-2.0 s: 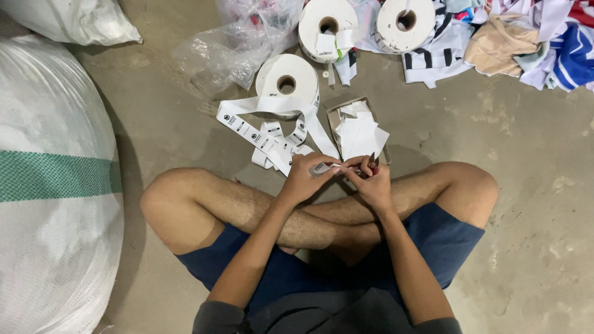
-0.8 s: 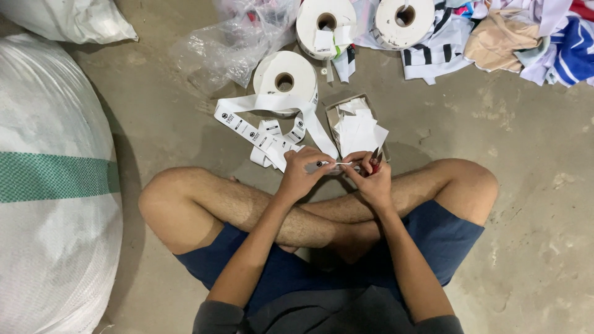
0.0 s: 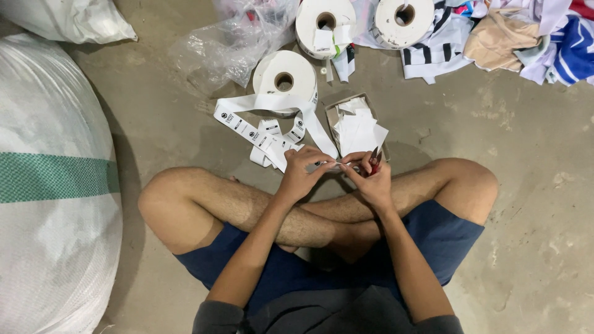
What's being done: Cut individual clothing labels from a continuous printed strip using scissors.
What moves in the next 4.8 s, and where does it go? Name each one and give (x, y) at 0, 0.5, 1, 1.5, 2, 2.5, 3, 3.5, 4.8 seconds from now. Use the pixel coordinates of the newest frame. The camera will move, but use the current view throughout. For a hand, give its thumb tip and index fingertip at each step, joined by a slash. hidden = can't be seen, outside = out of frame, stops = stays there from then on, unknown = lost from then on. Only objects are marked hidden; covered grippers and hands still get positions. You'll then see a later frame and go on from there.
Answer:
red-handled scissors: (374, 160) (377, 159) (378, 155) (370, 152) (353, 180) (352, 178) (352, 177) (353, 180) (353, 182)
left hand: (332, 163)/(334, 162) (342, 167)/(338, 154) (341, 178)/(341, 171) (332, 163)/(336, 164) (331, 157)/(331, 166) (331, 158)/(333, 166) (331, 161)/(334, 169) (336, 168)/(338, 176) (336, 187)/(335, 184)
right hand: (339, 166)/(368, 175) (343, 163)/(370, 174) (345, 161)/(371, 168) (363, 149)/(360, 168) (356, 170)/(350, 190) (357, 169)/(351, 188) (356, 168)/(350, 188) (355, 172)/(347, 185) (355, 176)/(351, 188)

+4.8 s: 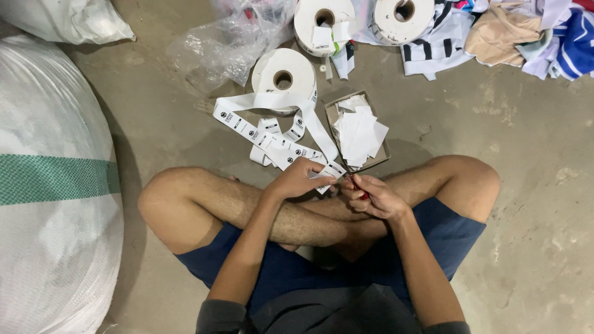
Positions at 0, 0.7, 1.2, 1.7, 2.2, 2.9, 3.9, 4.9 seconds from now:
red-handled scissors: (353, 180) (354, 188) (354, 189) (354, 188) (354, 188) (355, 188) (373, 161) (422, 145)
left hand: (335, 185)/(334, 182) (331, 190)/(328, 196) (340, 196)/(348, 162) (338, 182)/(338, 182) (337, 179)/(335, 179) (337, 179)/(334, 180) (335, 168)/(334, 170) (329, 166)/(334, 169)
right hand: (355, 174)/(350, 186) (353, 178)/(351, 190) (352, 179)/(350, 192) (352, 178)/(350, 191) (353, 176)/(349, 190) (353, 177)/(351, 189) (343, 170)/(365, 170) (388, 136)/(403, 152)

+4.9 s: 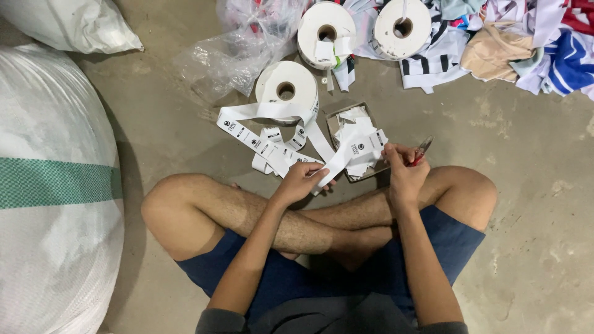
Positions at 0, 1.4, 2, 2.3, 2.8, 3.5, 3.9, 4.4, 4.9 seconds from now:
red-handled scissors: (420, 153) (387, 144) (358, 166) (371, 161) (380, 162) (364, 167) stops
single white clothing label: (370, 144) (365, 139) (353, 153) hidden hidden hidden hidden hidden hidden
left hand: (330, 172)/(335, 175) (317, 159)/(316, 157) (314, 160)/(317, 163) (328, 177)/(330, 182) (334, 176)/(340, 177) (323, 161)/(320, 139) (330, 168)/(335, 154) (320, 159)/(320, 138) (328, 171)/(326, 146)
right hand: (387, 144)/(401, 160) (382, 137)/(388, 141) (361, 167)/(365, 168) (354, 154)/(353, 170) (361, 157)/(375, 173) (336, 179)/(361, 180) (341, 176)/(363, 177) (334, 182)/(356, 181) (341, 177)/(362, 179)

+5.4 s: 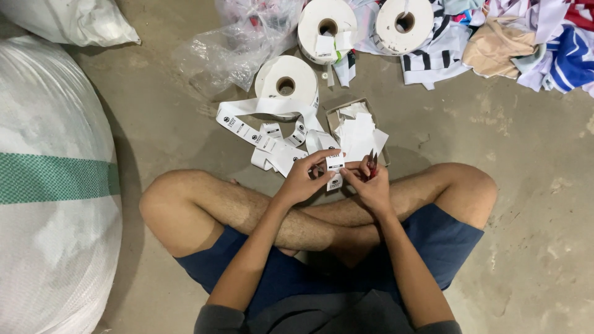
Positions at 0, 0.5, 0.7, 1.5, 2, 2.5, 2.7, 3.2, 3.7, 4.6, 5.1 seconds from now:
left hand: (333, 175)/(340, 150) (336, 176)/(343, 159) (336, 171)/(341, 158) (335, 168)/(338, 166) stops

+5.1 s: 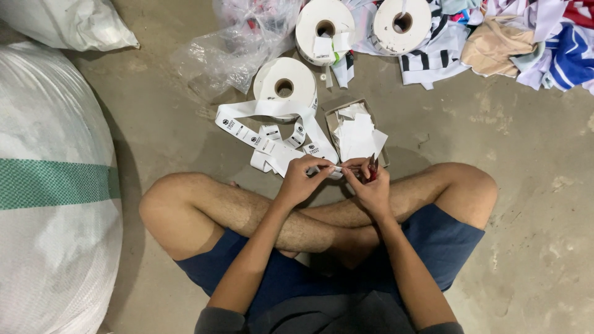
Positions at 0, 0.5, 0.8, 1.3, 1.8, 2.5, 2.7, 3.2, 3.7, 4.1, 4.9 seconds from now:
red-handled scissors: (372, 168) (373, 168) (371, 170) (374, 169) (375, 169) (373, 168) (356, 174) (348, 176) (347, 178) (346, 181) (357, 176)
left hand: (332, 169)/(334, 163) (332, 168)/(335, 163) (333, 167)/(336, 164) (330, 167)/(333, 164) (334, 168)/(335, 163) (335, 168)/(335, 166) (325, 158)/(325, 154) (322, 154)/(325, 153) (326, 158)/(327, 156) (327, 168)/(329, 165) (335, 177)/(337, 174)
right hand: (344, 169)/(366, 179) (344, 169)/(367, 180) (342, 171)/(366, 181) (344, 170)/(368, 181) (344, 170)/(368, 181) (349, 169)/(368, 180) (360, 166)/(352, 180) (354, 168)/(347, 185) (351, 169)/(346, 186) (347, 172)/(345, 188) (359, 166)/(354, 183)

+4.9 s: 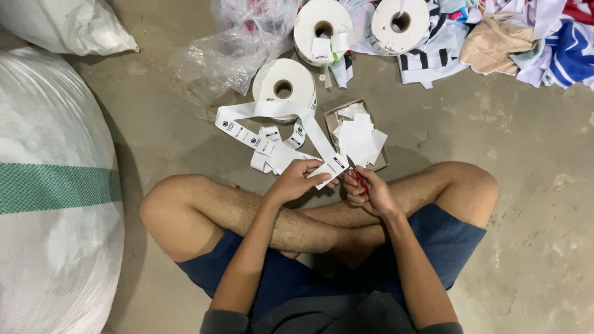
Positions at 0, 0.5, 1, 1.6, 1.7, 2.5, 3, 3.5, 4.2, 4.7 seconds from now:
red-handled scissors: (357, 175) (364, 173) (365, 173) (357, 178) (354, 178) (351, 180) (350, 179) (349, 184) stops
left hand: (334, 176)/(336, 174) (336, 177)/(341, 174) (336, 176)/(341, 172) (339, 185)/(337, 148) (337, 182)/(338, 150) (333, 173)/(333, 172) stops
right hand: (359, 165)/(354, 182) (368, 165)/(363, 182) (368, 164)/(363, 182) (360, 169)/(356, 186) (358, 171)/(354, 188) (350, 173)/(349, 193) (351, 173)/(350, 189) (350, 174)/(348, 191) stops

